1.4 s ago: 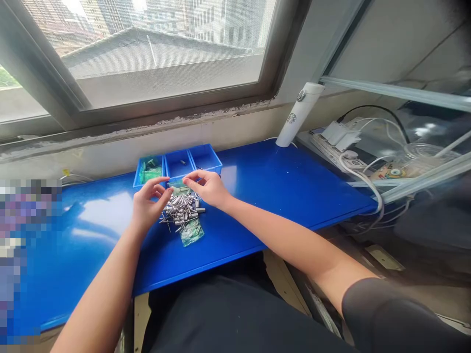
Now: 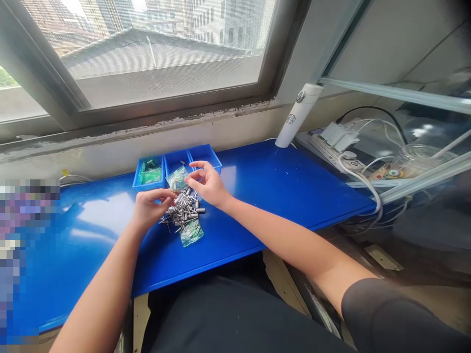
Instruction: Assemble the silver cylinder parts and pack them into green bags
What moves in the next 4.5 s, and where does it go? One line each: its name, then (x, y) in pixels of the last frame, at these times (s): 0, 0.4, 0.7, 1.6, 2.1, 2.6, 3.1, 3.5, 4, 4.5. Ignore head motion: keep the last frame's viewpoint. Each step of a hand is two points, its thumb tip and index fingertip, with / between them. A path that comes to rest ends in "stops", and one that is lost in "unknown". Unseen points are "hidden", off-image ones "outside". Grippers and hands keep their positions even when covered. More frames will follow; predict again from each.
small green bag with silver parts: (177, 178) (179, 186) (178, 190) (175, 192) (177, 192) (176, 193) (178, 193) (175, 192) (152, 170) hidden
left hand: (174, 197)/(176, 200) (176, 195)/(167, 180) (170, 190)/(170, 188) (168, 190)/(168, 190) (170, 192)/(170, 192) (170, 191)/(171, 191) (172, 191)/(172, 190) (170, 190)/(172, 190) (149, 177)/(149, 175) unknown
right hand: (184, 181)/(189, 167) (185, 183)/(186, 182) (184, 186)/(185, 184) (181, 187)/(180, 186) (184, 187)/(184, 190) (185, 189)/(183, 191) (182, 188)/(185, 194) (181, 191)/(179, 192) (184, 191)/(178, 191) (183, 201)/(177, 202)

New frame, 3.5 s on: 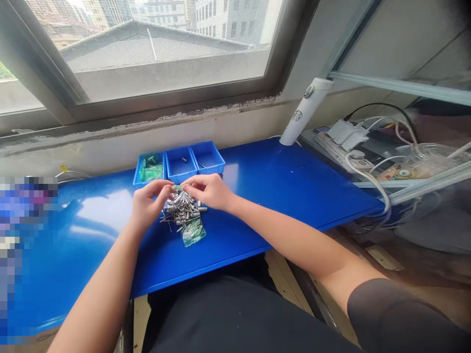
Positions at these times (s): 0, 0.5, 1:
small green bag with silver parts: (177, 190) (153, 167) hidden
left hand: (171, 188)/(173, 188) (149, 174)/(149, 172) unknown
right hand: (183, 189)/(180, 190) (185, 189)/(180, 189) (184, 199)/(179, 201)

